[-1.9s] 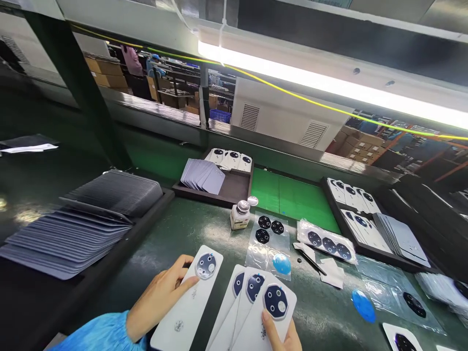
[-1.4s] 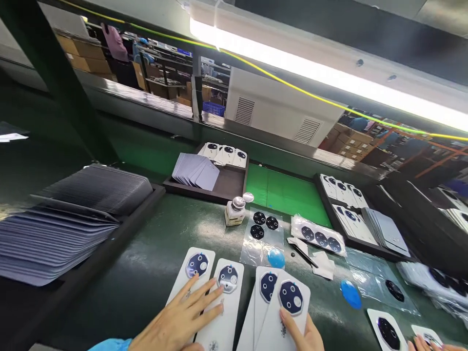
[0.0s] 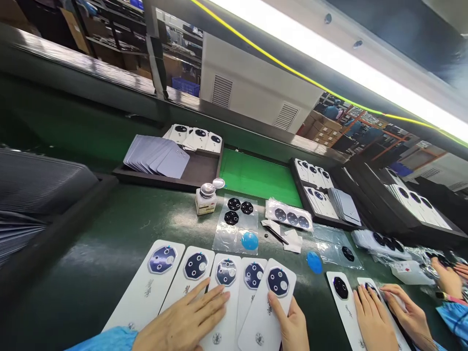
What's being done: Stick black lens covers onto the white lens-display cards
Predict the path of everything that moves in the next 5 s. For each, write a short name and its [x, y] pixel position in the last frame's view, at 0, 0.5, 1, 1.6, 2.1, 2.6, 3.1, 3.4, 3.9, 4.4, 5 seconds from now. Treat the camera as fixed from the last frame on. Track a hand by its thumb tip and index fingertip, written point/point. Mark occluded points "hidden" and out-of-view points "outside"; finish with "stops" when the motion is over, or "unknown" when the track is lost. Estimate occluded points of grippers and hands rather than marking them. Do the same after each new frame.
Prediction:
white lens-display card: [148, 288] [148, 288] [148, 288] [148, 288] [148, 288] [148, 288] [148, 288] [148, 288] [148, 288] [120, 289] [121, 286]
white lens-display card: [221, 304] [213, 292] stops
white lens-display card: [246, 300] [249, 300] [248, 299] [248, 297] [251, 303] [251, 303] [251, 303] [245, 305] [238, 278] stops
white lens-display card: hidden hidden hidden hidden [277, 300] [264, 299] [273, 312] [273, 312] [270, 298] [264, 268] [264, 268]
white lens-display card: [268, 308] [265, 311] [264, 313] [262, 312] [297, 312] [283, 313] [314, 311] [301, 306] [286, 261] stops
left hand: [198, 348]/[228, 313] [223, 341]/[243, 315] [218, 333]/[244, 316] [215, 329]/[245, 315] [217, 333]/[242, 316] [205, 326]/[232, 311] [202, 327]/[230, 312] [229, 350]/[255, 326] [247, 332]/[256, 321] [126, 261]/[131, 262] [128, 272]/[138, 254]
right hand: [270, 289]/[266, 287] [268, 291]/[264, 290] [268, 292]/[262, 289] [269, 292]/[261, 288] [298, 293]/[295, 292] [288, 291]/[280, 288] [316, 291]/[318, 280] [306, 292]/[306, 285] [267, 310]/[263, 292] [157, 331]/[162, 299] [144, 312]/[147, 295]

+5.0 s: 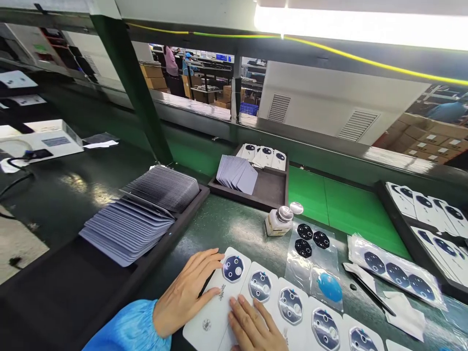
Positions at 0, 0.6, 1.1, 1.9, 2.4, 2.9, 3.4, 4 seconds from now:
left hand: [217, 282]/[223, 267] [225, 271]/[240, 269] [220, 275]/[240, 278] [222, 242]/[226, 247] [224, 246]/[228, 251] [228, 252]/[233, 255] stops
right hand: [231, 336]/[229, 314] [235, 318]/[226, 307] [235, 314]/[225, 306] [232, 318]/[224, 306] stops

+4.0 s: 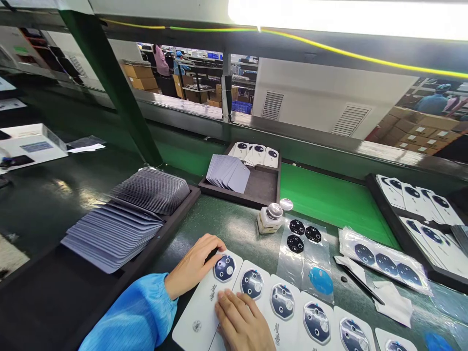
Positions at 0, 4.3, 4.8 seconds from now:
black tweezers: [363, 286] [365, 288] [383, 296]
small white wiping cloth: [351, 268] [356, 273] [369, 279]
right hand: [220, 315]/[214, 306] [350, 275]/[347, 274] [360, 277]/[355, 278]

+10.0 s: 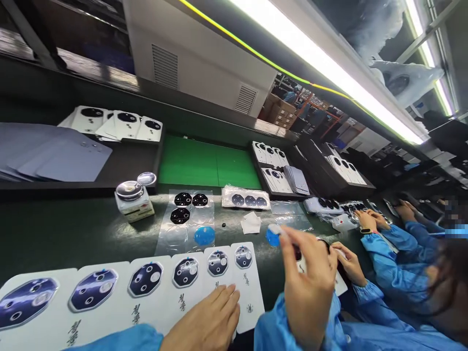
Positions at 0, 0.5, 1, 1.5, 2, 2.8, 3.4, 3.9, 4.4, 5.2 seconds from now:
black tweezers: [303, 246] [270, 273] [269, 272] [269, 273] [268, 275] [268, 273] [268, 267] [264, 264] stops
small white wiping cloth: [275, 230] [251, 262] [249, 261] [249, 262] [248, 263] [248, 260] [249, 255] [245, 254] stops
left hand: [235, 321]/[238, 305] [241, 302]/[241, 286] [237, 299]/[241, 285] [236, 302]/[241, 287] [230, 297]/[241, 286] [234, 295]/[242, 286] stops
right hand: [277, 249]/[275, 241] [257, 269]/[253, 263] [256, 268]/[251, 262] [257, 268]/[251, 261] [255, 269]/[250, 262] [257, 266]/[252, 261] [256, 260]/[252, 256] [252, 259]/[246, 255] stops

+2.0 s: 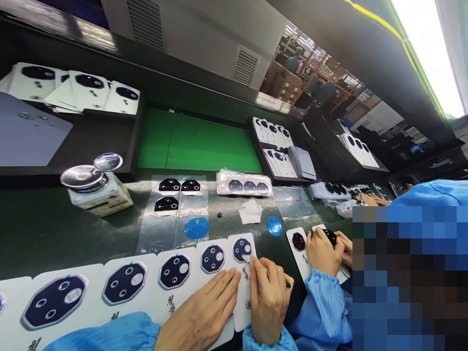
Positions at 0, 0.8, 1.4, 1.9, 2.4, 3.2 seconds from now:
black tweezers: [271, 272] [271, 270] [271, 265] [266, 260] stops
small white wiping cloth: [247, 258] [248, 255] [249, 250] [244, 249] stops
right hand: [255, 266]/[250, 256] [258, 263]/[252, 256] [256, 257]/[252, 251] [252, 255]/[246, 249] stops

